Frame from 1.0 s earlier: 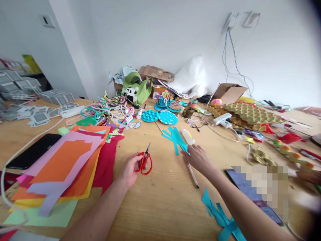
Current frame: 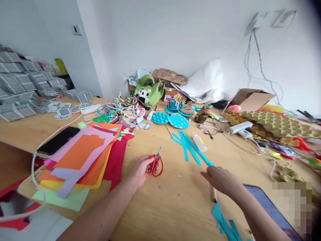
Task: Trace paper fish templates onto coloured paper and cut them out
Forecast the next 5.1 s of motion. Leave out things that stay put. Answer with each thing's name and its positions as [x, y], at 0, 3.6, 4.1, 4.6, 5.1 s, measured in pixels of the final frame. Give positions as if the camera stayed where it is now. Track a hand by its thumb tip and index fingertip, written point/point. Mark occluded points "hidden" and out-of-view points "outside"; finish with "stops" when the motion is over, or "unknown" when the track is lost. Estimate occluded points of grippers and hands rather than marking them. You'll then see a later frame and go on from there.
red-handled scissors: [156, 163] [199, 177] stops
small cut orange paper: [80, 151] [78, 135] [156, 173] [152, 181] [157, 180]
left hand: [157, 158]/[159, 159] [70, 145]/[74, 144] [141, 182]/[151, 175] [145, 195]/[148, 185] [147, 200]/[150, 184]
right hand: [202, 171]/[206, 179] [171, 189]/[169, 186] [180, 184]/[178, 183] [166, 193]/[162, 188] [166, 195]/[163, 188]

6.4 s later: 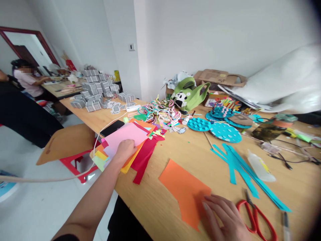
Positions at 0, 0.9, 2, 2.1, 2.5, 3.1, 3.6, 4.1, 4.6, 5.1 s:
small cut orange paper: [186, 190] [185, 191] [170, 161] [170, 161] [170, 161] [170, 161] [170, 161] [170, 161] [170, 161] hidden
pink paper sheet: [123, 138] [124, 137] [185, 186] [188, 189] [189, 199] [168, 192] stops
red paper sheet: [141, 127] [141, 127] [141, 127] [141, 127] [141, 127] [133, 130] [135, 136] [137, 135] [145, 132] [182, 182]
cut lavender paper sheet: [107, 161] [107, 161] [107, 161] [107, 161] [107, 161] [119, 136] [121, 133] [119, 132] [114, 127] [122, 132]
left hand: [134, 146]/[133, 146] [127, 142]/[128, 142] [207, 231]/[207, 215] outside/[216, 232] [149, 152]/[147, 145] [128, 139]/[129, 142] [127, 136]/[127, 142] [123, 140]/[128, 132] [116, 136]/[114, 128] [122, 138]/[126, 134]
right hand: [205, 210]/[201, 204] [208, 209]/[204, 206] [215, 203]/[211, 194] [212, 202]/[212, 197] [218, 202]/[233, 189] [182, 176]/[179, 175] [146, 123]/[144, 129] [145, 129]/[144, 128] [162, 130]/[165, 127] [210, 210]/[213, 204]

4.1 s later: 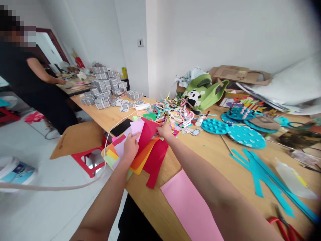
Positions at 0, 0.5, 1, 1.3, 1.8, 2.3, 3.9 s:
red paper sheet: [147, 135] [157, 132] [200, 191] [196, 196] [203, 202] [163, 184] [163, 184]
green paper sheet: [147, 134] [147, 134] [147, 134] [147, 134] [147, 134] [149, 135] [148, 127]
cut lavender paper sheet: [131, 133] [126, 126] [134, 132] [134, 133] [134, 134] [133, 135] [127, 136]
left hand: [134, 140]/[139, 132] [127, 136]/[126, 127] [133, 138]/[137, 134] [136, 141]/[139, 137] [139, 141]/[141, 138] [142, 144]/[140, 139] [143, 142]/[136, 137]
right hand: [157, 130]/[156, 128] [177, 132]/[181, 128] [238, 227]/[240, 220] [230, 226]/[230, 223] [240, 239]/outside [244, 235]/outside [155, 126]/[154, 125]

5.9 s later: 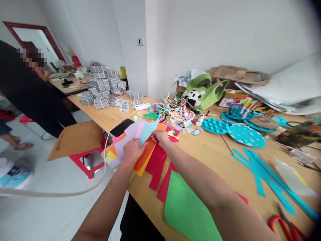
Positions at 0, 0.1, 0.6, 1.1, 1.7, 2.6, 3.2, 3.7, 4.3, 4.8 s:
light blue paper triangle: [148, 131] [148, 131] [142, 126] [142, 131] [149, 130] [148, 125] [143, 124] [154, 131] [156, 131] [155, 133]
large orange paper sheet: [145, 153] [145, 151] [145, 143] [144, 151] [144, 151] [144, 151] [144, 151] [149, 145] [152, 146] [147, 150]
left hand: [143, 143]/[139, 140] [144, 143]/[140, 141] [136, 140]/[136, 141] [137, 140]/[135, 143] [138, 141]/[139, 129] [136, 145]/[142, 138] [131, 143]/[139, 135] [133, 148]/[143, 142] [137, 148]/[143, 144] [137, 147]/[143, 141]
right hand: [150, 129]/[150, 131] [149, 130]/[149, 132] [153, 132]/[154, 134] [142, 130]/[144, 134] [147, 134]/[146, 134] [144, 161]/[142, 151] [138, 168]/[138, 166] [141, 165]/[139, 166] [139, 163]/[138, 164] [140, 164]/[139, 166]

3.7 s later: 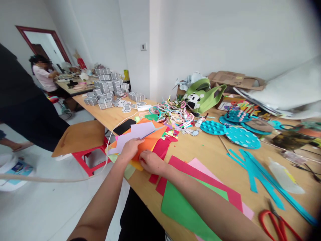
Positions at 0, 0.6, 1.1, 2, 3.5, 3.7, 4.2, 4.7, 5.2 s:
light blue paper triangle: [155, 131] [157, 130] [156, 132] [143, 134] [211, 199] [210, 198] [210, 198] [216, 194] [216, 194]
light blue paper triangle: hidden hidden hidden [146, 143] [146, 143] [146, 143] [146, 143] [150, 137] [146, 124]
cut lavender paper sheet: [135, 133] [137, 133] [135, 134] [123, 123] [131, 125] [130, 125] [131, 127] [132, 135] [130, 133]
large orange paper sheet: [150, 141] [153, 143] [148, 146] [145, 151] stops
left hand: [135, 145]/[144, 140] [138, 146]/[145, 142] [139, 145]/[145, 139] [133, 147]/[127, 132] [134, 147]/[131, 132] [134, 147]/[131, 132] [134, 148]/[132, 133] [139, 148]/[141, 139] [133, 144]/[140, 136]
right hand: [143, 160]/[141, 162] [141, 159]/[140, 160] [141, 160]/[140, 162] [146, 136]/[154, 130] [233, 225]/[232, 220] [239, 225]/[239, 216] [245, 230]/[241, 221] [220, 198]/[216, 194] [162, 143]/[162, 145]

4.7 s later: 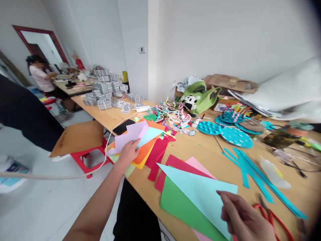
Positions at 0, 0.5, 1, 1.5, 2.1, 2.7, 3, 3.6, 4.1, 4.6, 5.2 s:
light blue paper triangle: [149, 135] [146, 123] [152, 125] [154, 126] [150, 123] [148, 120] [146, 119] [145, 119] [150, 123] [153, 124] [154, 126]
large orange paper sheet: [145, 150] [145, 150] [149, 141] [151, 138] [152, 133] [149, 128] [148, 127] [148, 127] [153, 129] [156, 128] [157, 127]
yellow paper sheet: [142, 163] [142, 163] [142, 163] [142, 163] [139, 154] [145, 143] [143, 142] [144, 142] [143, 147] [154, 135] [171, 174]
left hand: [138, 147]/[140, 139] [132, 144]/[139, 136] [144, 146]/[140, 143] [148, 150]/[140, 145] [138, 140]/[137, 144] [134, 137]/[134, 144] [132, 136]/[133, 143] [132, 137]/[133, 144] [138, 145]/[137, 131] [139, 144]/[141, 137] [137, 143]/[139, 142]
right hand: [214, 192]/[210, 189] [161, 142]/[161, 144] [152, 141]/[153, 145] [153, 145]/[150, 146] [141, 164]/[143, 146] [140, 159]/[143, 148] [146, 146]/[146, 140] [147, 135]/[148, 139] [147, 138]/[148, 136] [145, 138]/[146, 135] [186, 176]/[186, 175]

